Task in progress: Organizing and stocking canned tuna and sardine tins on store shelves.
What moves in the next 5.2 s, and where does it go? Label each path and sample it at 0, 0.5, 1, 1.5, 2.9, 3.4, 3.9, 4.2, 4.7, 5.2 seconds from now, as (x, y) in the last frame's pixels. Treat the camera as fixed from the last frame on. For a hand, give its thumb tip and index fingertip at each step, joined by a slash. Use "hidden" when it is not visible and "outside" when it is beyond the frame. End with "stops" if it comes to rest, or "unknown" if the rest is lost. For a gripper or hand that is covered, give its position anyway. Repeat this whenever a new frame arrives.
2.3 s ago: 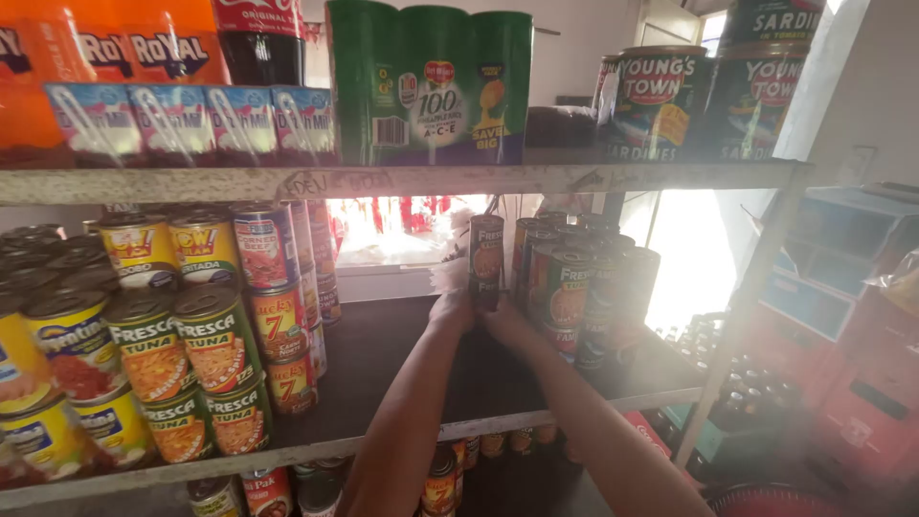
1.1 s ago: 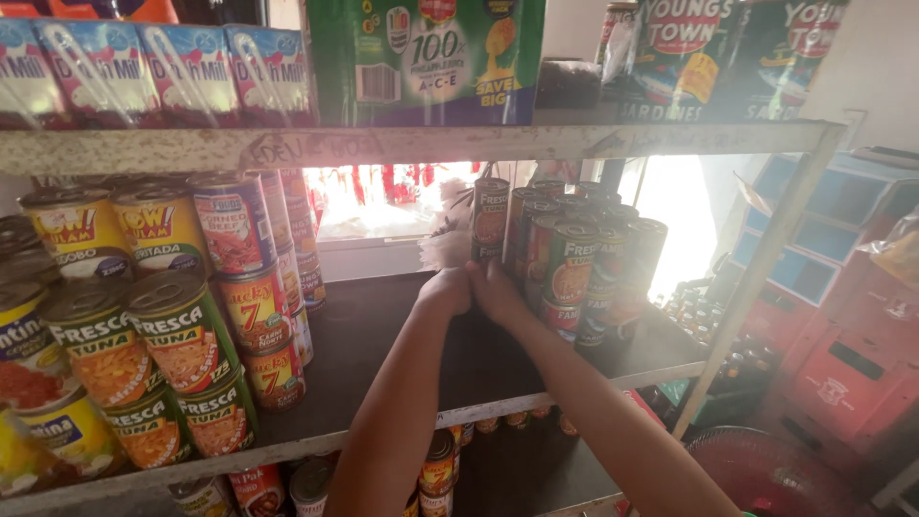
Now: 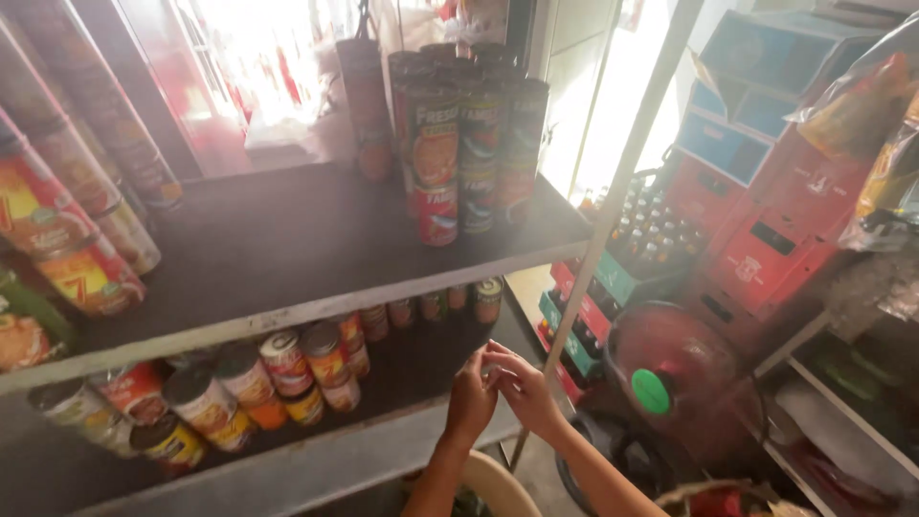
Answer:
Fresca tuna can: (488, 299) (499, 302) (499, 319) (474, 249) (380, 203) (380, 203) (380, 203) (380, 203) (380, 203) (381, 184)
Fresca tuna can: hidden hidden hidden hidden hidden (511, 242) (520, 289) (519, 279) (357, 69) (368, 86)
left hand: (497, 371)/(491, 345) (495, 323)/(483, 297) (496, 328)/(491, 312) (455, 293)/(428, 247) (513, 302)/(502, 276) (514, 269)/(499, 241) (514, 315)/(497, 296) (510, 324)/(473, 283) (363, 98)/(305, 56) (386, 205)/(347, 201)
right hand: (498, 378)/(485, 359) (494, 329)/(514, 290) (502, 338)/(510, 309) (491, 296)/(510, 221) (519, 299)/(524, 275) (507, 254)/(530, 225) (529, 315)/(535, 286) (530, 311)/(521, 277) (386, 96)/(390, 49) (407, 204)/(420, 186)

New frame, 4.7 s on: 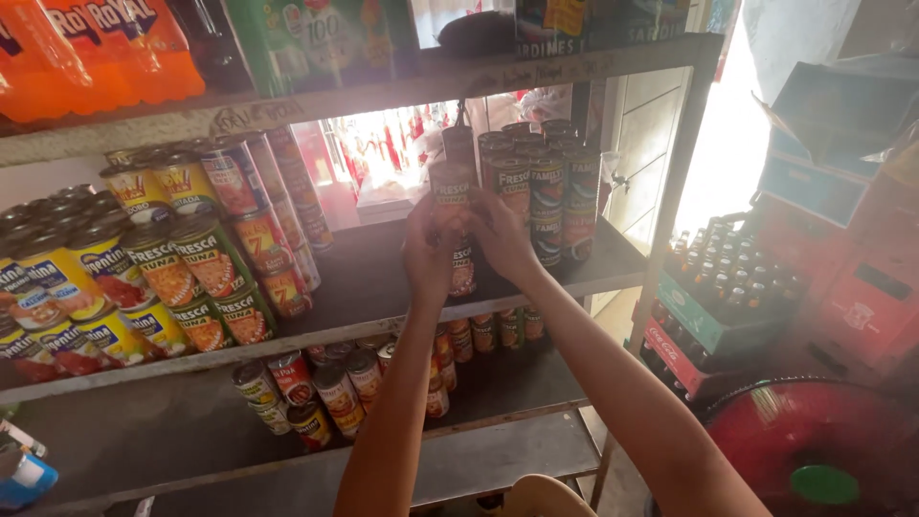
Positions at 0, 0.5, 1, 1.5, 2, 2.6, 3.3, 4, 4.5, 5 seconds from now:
Fresca tuna can: (459, 270) (462, 261) (457, 227) (470, 209) (471, 210) (474, 218) (478, 226) stops
Fresca tuna can: (452, 201) (458, 202) (452, 174) (471, 167) (470, 166) (473, 173) stops
Fresca tuna can: hidden hidden hidden hidden hidden hidden hidden (517, 314) (538, 349) (505, 274)
left hand: (455, 219)/(424, 195) (465, 275)/(440, 271) (452, 231)/(440, 227) (461, 229)/(468, 227) (458, 241)/(460, 220) (454, 235)/(455, 216) (546, 389)/(541, 371) (518, 333)/(502, 313) (526, 367)/(516, 350) (496, 296)/(479, 266)
right hand: (468, 215)/(472, 187) (479, 275)/(488, 263) (457, 236)/(470, 218) (454, 214)/(463, 201) (449, 233)/(471, 200) (451, 231)/(459, 206) (551, 393)/(540, 370) (524, 326)/(531, 297) (548, 367)/(550, 340) (522, 291)/(530, 270)

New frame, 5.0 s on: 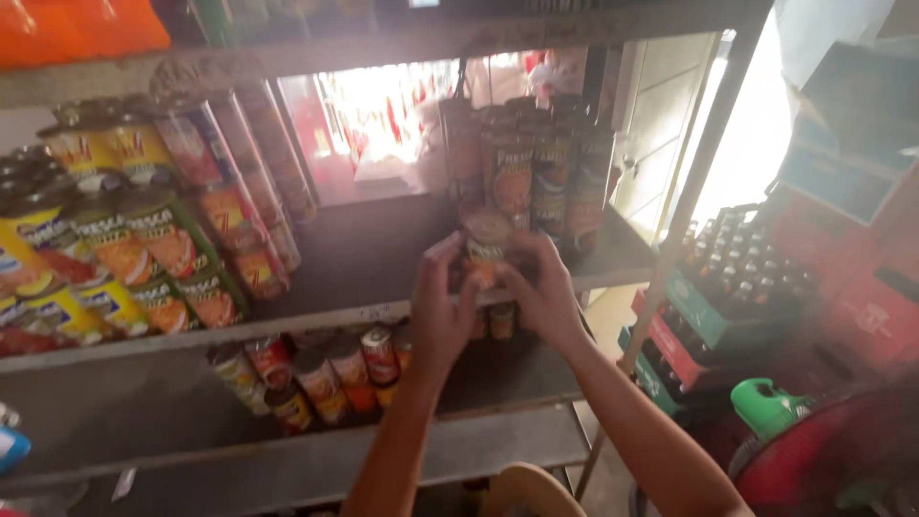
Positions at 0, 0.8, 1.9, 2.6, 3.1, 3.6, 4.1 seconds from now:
Fresca tuna can: (485, 248) (442, 228) (442, 228) (442, 228) (442, 228) (452, 208) (440, 182)
Fresca tuna can: hidden hidden (534, 322) (496, 182) (449, 139) (452, 139) (439, 123)
left hand: (473, 271)/(455, 238) (511, 324)/(512, 301) (534, 338)/(514, 326) (494, 212)/(465, 182) (435, 158)/(415, 139) (446, 233)/(427, 228) (438, 203)/(417, 189)
right hand: (503, 267)/(513, 245) (524, 318)/(517, 304) (536, 340)/(539, 336) (506, 222)/(514, 191) (448, 167)/(452, 136) (469, 221)/(481, 199) (450, 193)/(448, 195)

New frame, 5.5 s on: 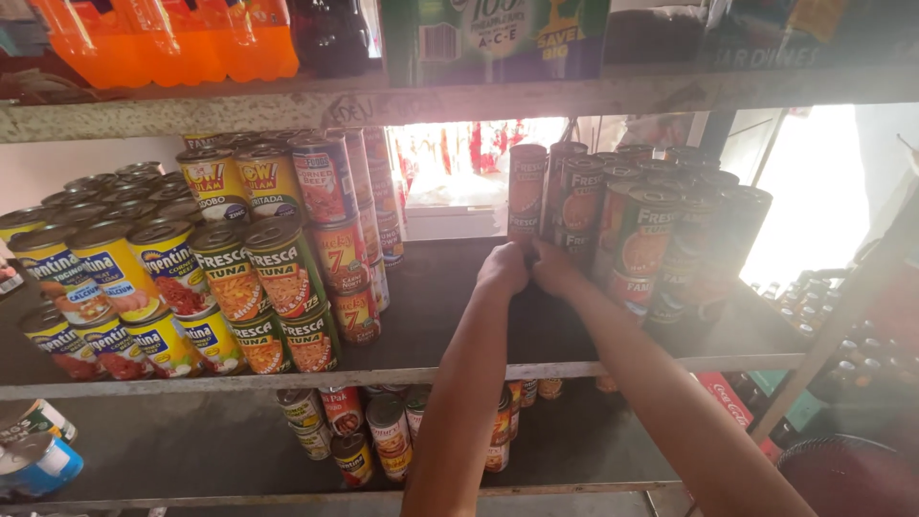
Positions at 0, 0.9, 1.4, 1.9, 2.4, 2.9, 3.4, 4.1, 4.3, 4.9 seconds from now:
Fresca tuna can: (524, 248) (547, 214) stops
Fresca tuna can: (527, 187) (556, 154) stops
Fresca tuna can: hidden hidden hidden (647, 358) (663, 354) (730, 402) (596, 283) (689, 290) stops
Fresca tuna can: hidden hidden hidden hidden hidden hidden hidden hidden (659, 352) (659, 376)
left hand: (527, 267)/(527, 253) (585, 281)/(594, 255) (672, 485)/(671, 453) (657, 385)/(639, 358) (653, 373)/(646, 345) (716, 438)/(678, 395) (582, 304)/(559, 260) (680, 439)/(674, 404) (671, 422)/(665, 390) (643, 385)/(624, 354)
right hand: (534, 263)/(522, 243) (611, 322)/(608, 281) (688, 503)/(672, 463) (668, 404)/(664, 374) (692, 376)/(687, 342) (753, 434)/(748, 382) (607, 302)/(606, 256) (699, 435)/(689, 399) (693, 431)/(689, 399) (659, 389)/(660, 361)

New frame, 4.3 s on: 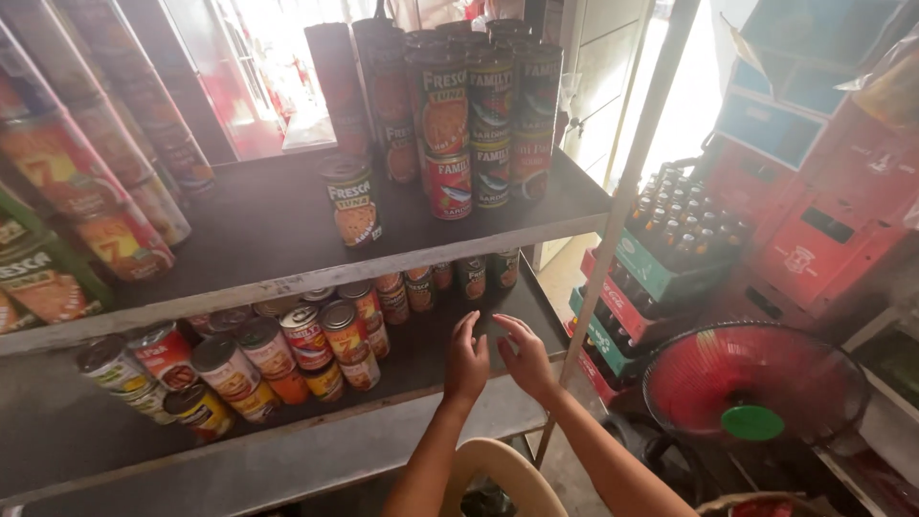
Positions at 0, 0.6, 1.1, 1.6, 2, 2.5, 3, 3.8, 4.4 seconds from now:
Fresca tuna can: (471, 277) (472, 298) (456, 366) (436, 357) stops
green Fresca tuna can: (504, 270) (504, 270) (504, 270) (504, 270) (504, 257) (510, 277) (481, 338) (453, 345) (453, 345)
left hand: (484, 337)/(478, 310) (478, 309)/(459, 285) (457, 379)/(447, 357) (500, 354)/(489, 323) (505, 267)/(486, 245) (509, 292)/(499, 274) (507, 367)/(474, 345) (506, 290)/(490, 272) (506, 229)/(510, 204)
right hand: (499, 341)/(495, 315) (487, 310)/(487, 285) (469, 372)/(466, 347) (493, 343)/(493, 325) (511, 273)/(517, 253) (512, 293)/(520, 275) (488, 354)/(487, 334) (504, 297)/(502, 285) (517, 208)/(519, 190)

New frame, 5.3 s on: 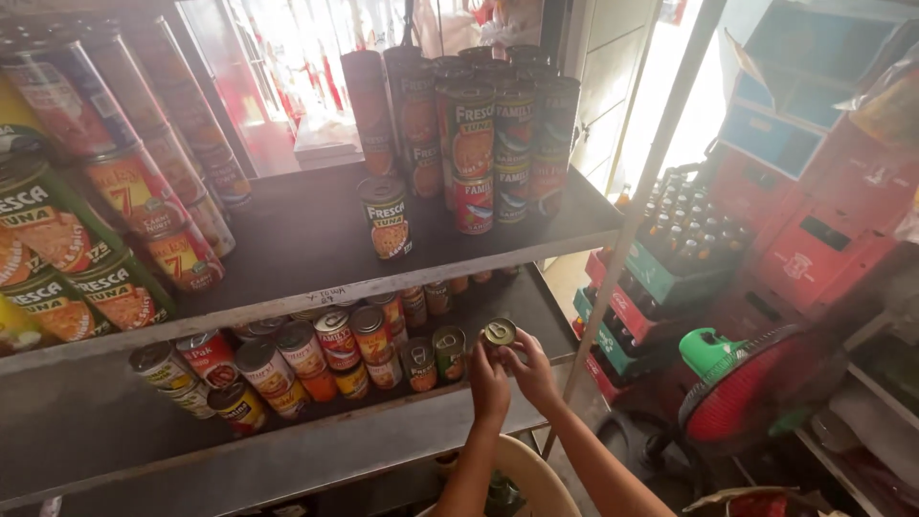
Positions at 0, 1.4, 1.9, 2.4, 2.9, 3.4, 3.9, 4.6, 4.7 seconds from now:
Fresca tuna can: (386, 218) (386, 218) (386, 218) (386, 218) (386, 218) (386, 218) (386, 218) (377, 200) (378, 194)
Fresca tuna can: (419, 365) (419, 365) (419, 365) (419, 365) (383, 364) (362, 164) (352, 104) (361, 121) (360, 115)
Fresca tuna can: hidden (526, 275) (525, 331) (508, 338) stops
left hand: (495, 351)/(481, 330) (516, 290)/(504, 265) (530, 360)/(517, 332) (412, 376)/(396, 355) (406, 377)/(391, 357) (377, 203)/(348, 158) (370, 153)/(343, 119) (373, 221)/(357, 217) (381, 218)/(364, 214)
right hand: (504, 350)/(510, 328) (525, 282)/(531, 258) (528, 343)/(533, 321) (446, 381)/(443, 355) (416, 373)/(418, 353) (408, 204)/(427, 160) (386, 150)/(399, 113) (396, 214)/(409, 200) (392, 205)/(401, 190)

